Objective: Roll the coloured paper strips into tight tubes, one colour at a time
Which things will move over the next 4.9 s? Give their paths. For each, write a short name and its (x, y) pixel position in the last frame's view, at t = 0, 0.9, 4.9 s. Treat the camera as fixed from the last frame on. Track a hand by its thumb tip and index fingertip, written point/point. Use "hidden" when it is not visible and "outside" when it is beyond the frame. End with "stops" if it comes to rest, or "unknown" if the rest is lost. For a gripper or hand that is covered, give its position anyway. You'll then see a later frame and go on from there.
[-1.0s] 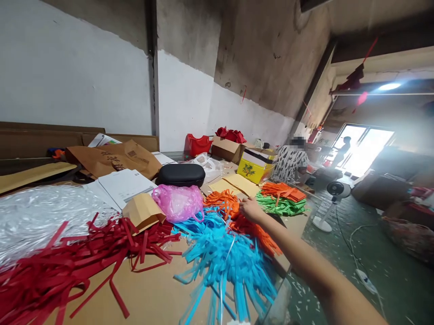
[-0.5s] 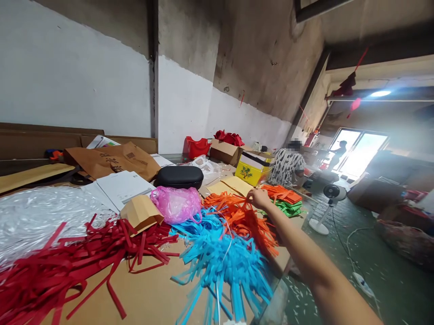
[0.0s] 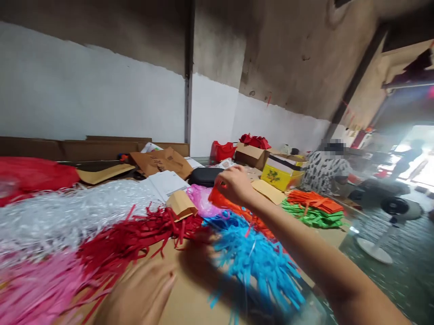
orange fringed paper strips: (231, 206) (154, 299) outside
right hand: (220, 185)/(217, 187) (155, 310)/(163, 298) (184, 318)/outside

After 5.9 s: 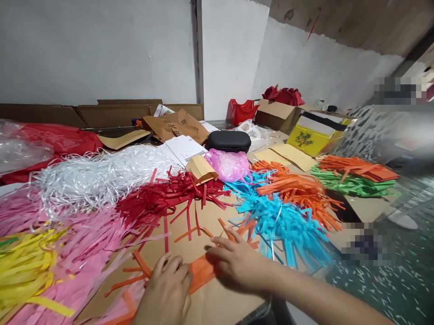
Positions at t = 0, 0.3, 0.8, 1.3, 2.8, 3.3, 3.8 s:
orange fringed paper strips: (199, 272) (198, 270) (196, 266) (197, 271) (198, 267) (196, 279) (199, 283)
left hand: (191, 286)/(192, 279) (189, 281)/(191, 277) (176, 283)/(181, 283) (174, 292)/(184, 285) (180, 266)/(178, 282) unknown
right hand: (215, 272)/(216, 269) (208, 267)/(202, 259) (214, 266)/(217, 259) (216, 274)/(217, 268) (217, 256)/(217, 257) (210, 276)/(207, 277) (219, 271)/(221, 273)

